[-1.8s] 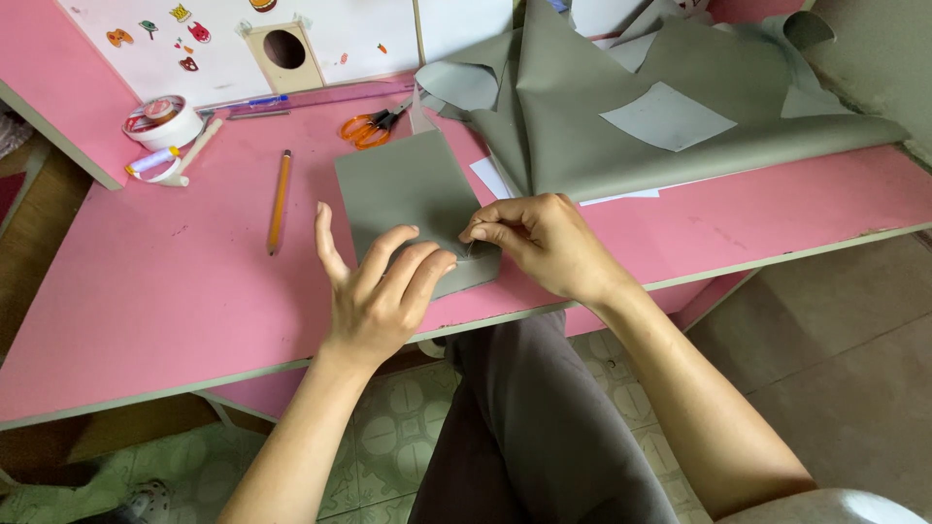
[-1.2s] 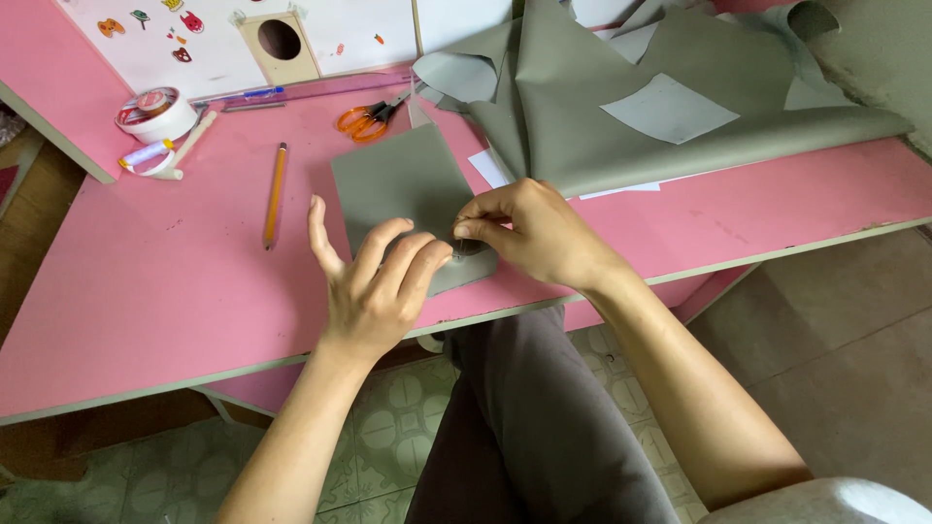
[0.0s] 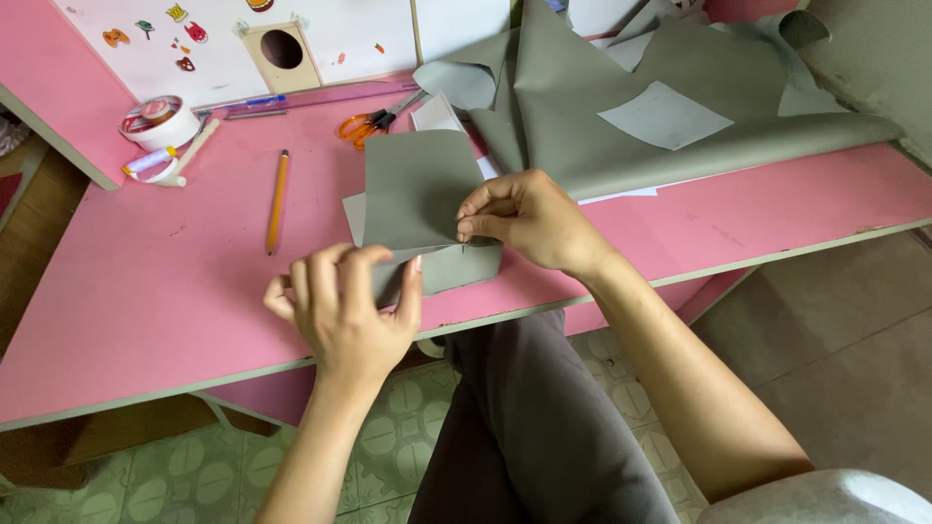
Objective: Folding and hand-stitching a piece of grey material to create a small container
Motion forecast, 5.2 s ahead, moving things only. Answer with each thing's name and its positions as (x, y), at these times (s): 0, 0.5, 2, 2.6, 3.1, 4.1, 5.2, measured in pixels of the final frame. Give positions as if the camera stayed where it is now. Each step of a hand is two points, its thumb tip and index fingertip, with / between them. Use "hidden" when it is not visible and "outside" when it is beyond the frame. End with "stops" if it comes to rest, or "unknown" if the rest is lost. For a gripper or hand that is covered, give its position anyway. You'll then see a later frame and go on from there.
left hand: (414, 259)/(379, 259) (445, 277)/(442, 254) (441, 260)/(445, 253) (445, 259)/(445, 251) (446, 260)/(446, 251) (437, 263)/(443, 237) (450, 260)/(454, 248)
right hand: (462, 231)/(453, 224) (459, 223)/(454, 221) (455, 227)/(459, 227) (455, 241)/(464, 247) (459, 253)/(461, 261) (469, 222)/(464, 234) (467, 227)/(463, 234)

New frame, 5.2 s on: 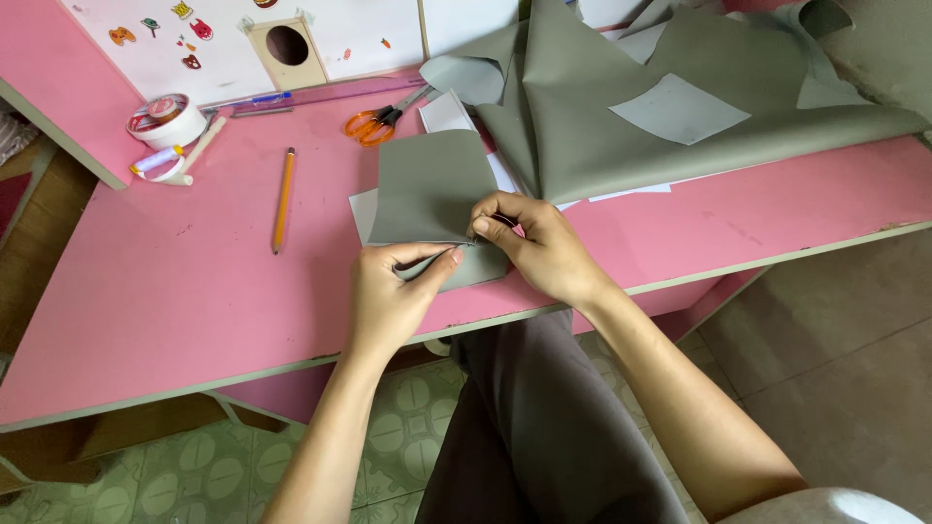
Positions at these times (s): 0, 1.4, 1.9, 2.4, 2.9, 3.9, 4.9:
left hand: (458, 257)/(462, 245) (455, 254)/(460, 250) (453, 255)/(458, 253) (452, 254)/(455, 253) (454, 255)/(456, 250) (451, 256)/(451, 249) (420, 258)/(435, 229)
right hand: (475, 222)/(471, 230) (468, 216)/(467, 229) (463, 226)/(464, 238) (467, 237)/(466, 248) (474, 227)/(469, 237) (456, 236)/(461, 246) (489, 230)/(485, 231)

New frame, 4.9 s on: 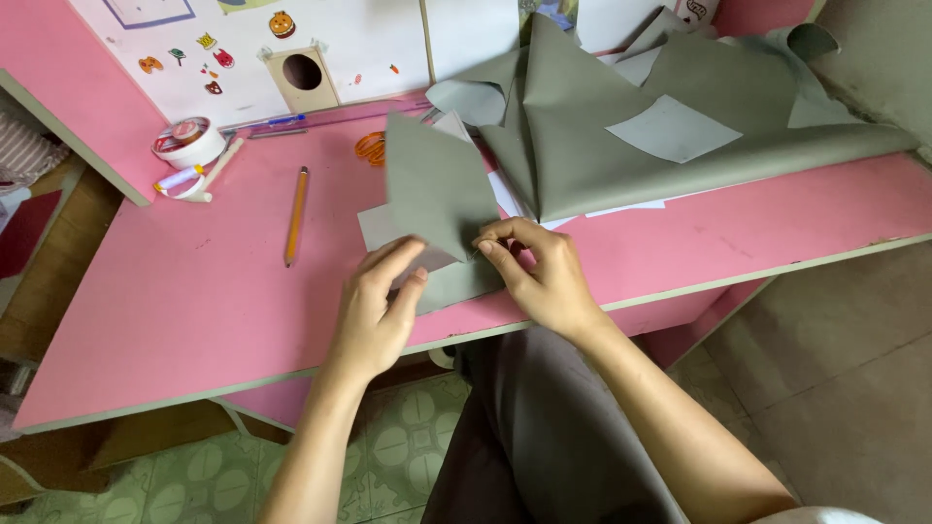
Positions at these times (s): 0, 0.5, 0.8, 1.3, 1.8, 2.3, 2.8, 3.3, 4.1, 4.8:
grey folded leather container piece: (438, 208) (438, 225) (428, 223) (416, 231) (416, 234) (403, 223) (416, 213) stops
left hand: (421, 270)/(435, 243) (448, 269)/(449, 252) (457, 274)/(448, 278) (452, 267)/(454, 261) (446, 282)/(459, 281) (454, 249)/(419, 224) (450, 236)/(444, 254) (453, 222)/(463, 236) (407, 255)/(402, 269) (410, 274)/(400, 287)
right hand: (486, 244)/(482, 245) (490, 237)/(489, 241) (484, 250)/(485, 259) (490, 273)/(494, 255) (509, 263)/(503, 227) (509, 242)/(502, 205) (491, 235)/(485, 237) (498, 228)/(493, 232) (500, 224)/(493, 224) (489, 229)/(486, 227)

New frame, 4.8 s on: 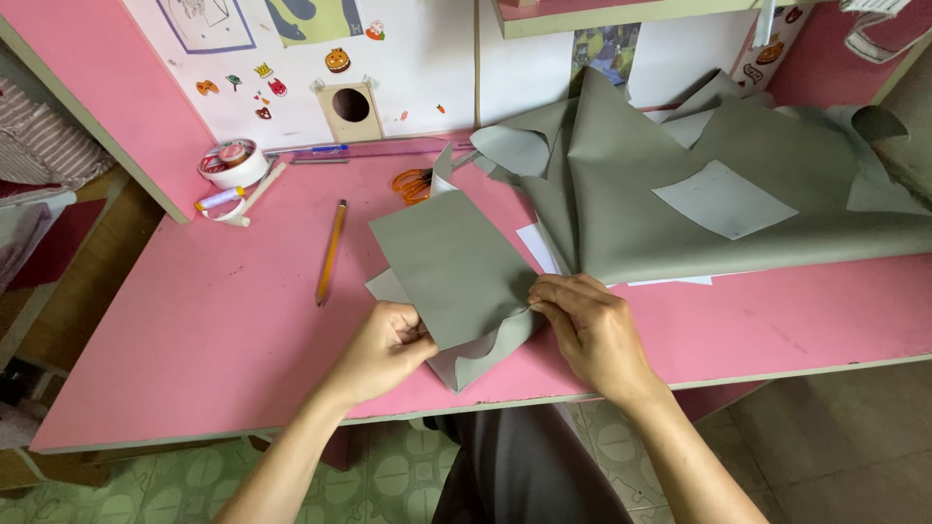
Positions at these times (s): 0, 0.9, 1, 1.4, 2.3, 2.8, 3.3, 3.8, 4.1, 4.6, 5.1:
grey folded leather container piece: (457, 281) (457, 291) (460, 291) (460, 290) (455, 288) (469, 271) (503, 337) (527, 342) (529, 343) (523, 344) (518, 350)
left hand: (449, 342)/(439, 356) (454, 354)/(433, 367) (456, 358)/(435, 370) (448, 357)/(437, 364) (418, 337)/(399, 352) (545, 305)/(552, 301) (589, 309)/(602, 307) (601, 301)/(596, 300) (600, 302)/(595, 301) (597, 304)/(591, 303) (593, 308)/(593, 305)
right hand: (536, 303)/(532, 300) (881, 371)/(858, 269) (864, 389)/(847, 269) (809, 367)/(805, 211) (641, 291)/(649, 193) (522, 360)/(608, 265) (610, 341)/(627, 278) (649, 309)/(636, 297) (647, 312)/(635, 301) (642, 315)/(626, 303) (620, 326)/(613, 311)

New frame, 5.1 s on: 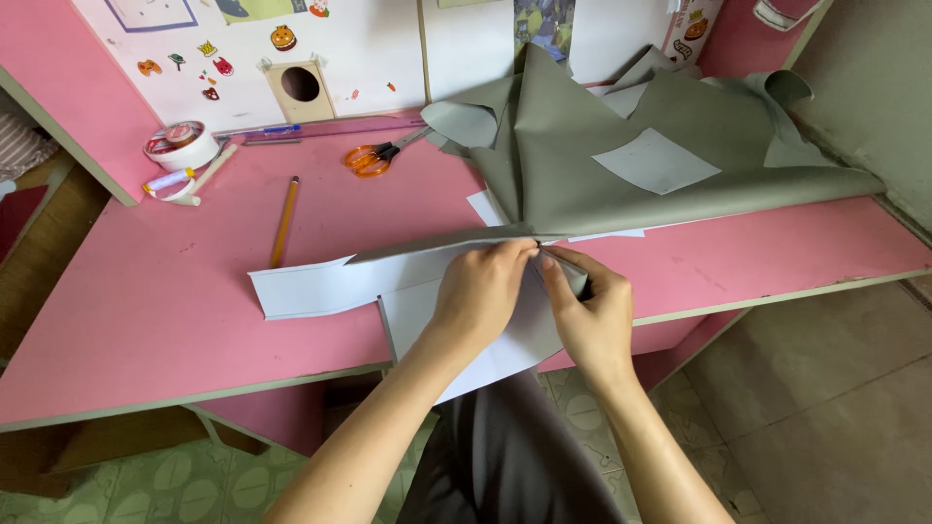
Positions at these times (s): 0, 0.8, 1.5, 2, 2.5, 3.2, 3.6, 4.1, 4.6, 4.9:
grey folded leather container piece: (459, 294) (455, 295) (435, 292) (409, 286) (414, 240) (409, 240) (407, 241) stops
sewing needle with thread: hidden hidden (531, 262) (639, 227) (618, 262) (473, 279) (469, 281) stops
left hand: (527, 252)/(528, 250) (525, 254)/(531, 252) (536, 267)/(515, 279) (461, 281)/(461, 293) (457, 289)/(425, 296) (448, 261)/(444, 277) (446, 263)/(446, 275) (446, 264)/(446, 273) (443, 276)/(450, 275) (451, 287)/(453, 275)
right hand: (547, 261)/(543, 250) (559, 250)/(541, 254) (532, 258)/(525, 255) (639, 234)/(638, 236) (623, 268)/(619, 261) (474, 291)/(465, 294) (474, 291)/(464, 294) (474, 290)/(463, 293) stops

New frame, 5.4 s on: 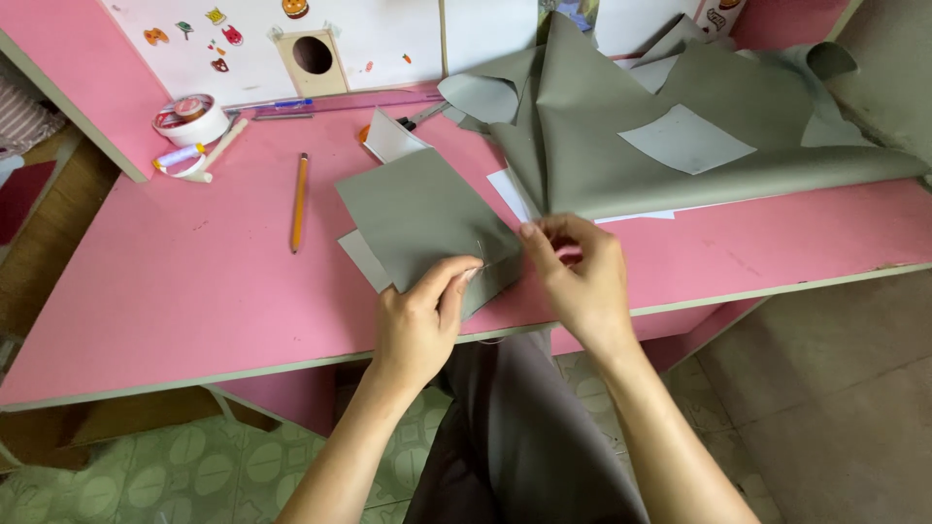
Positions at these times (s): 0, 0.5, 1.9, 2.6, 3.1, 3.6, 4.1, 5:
grey folded leather container piece: (427, 229) (446, 227) (458, 232) (442, 233) (440, 237) (442, 234) (457, 236) (463, 236)
sewing needle with thread: (526, 221) (563, 187) (654, 176) (491, 278) (487, 287) (485, 288) (485, 281) (480, 282)
left hand: (464, 272)/(479, 270) (470, 280)/(481, 278) (470, 296)/(469, 270) (459, 293)/(473, 294) (456, 294)/(469, 295) (457, 294)/(468, 292) (469, 288)/(476, 251) (467, 288)/(430, 265)
right hand: (522, 228)/(525, 241) (563, 186)/(563, 196) (665, 176)/(672, 146) (498, 269)/(491, 264) (494, 274)/(486, 272) (492, 278)/(483, 274) (488, 264)/(481, 264) (486, 270)/(472, 267)

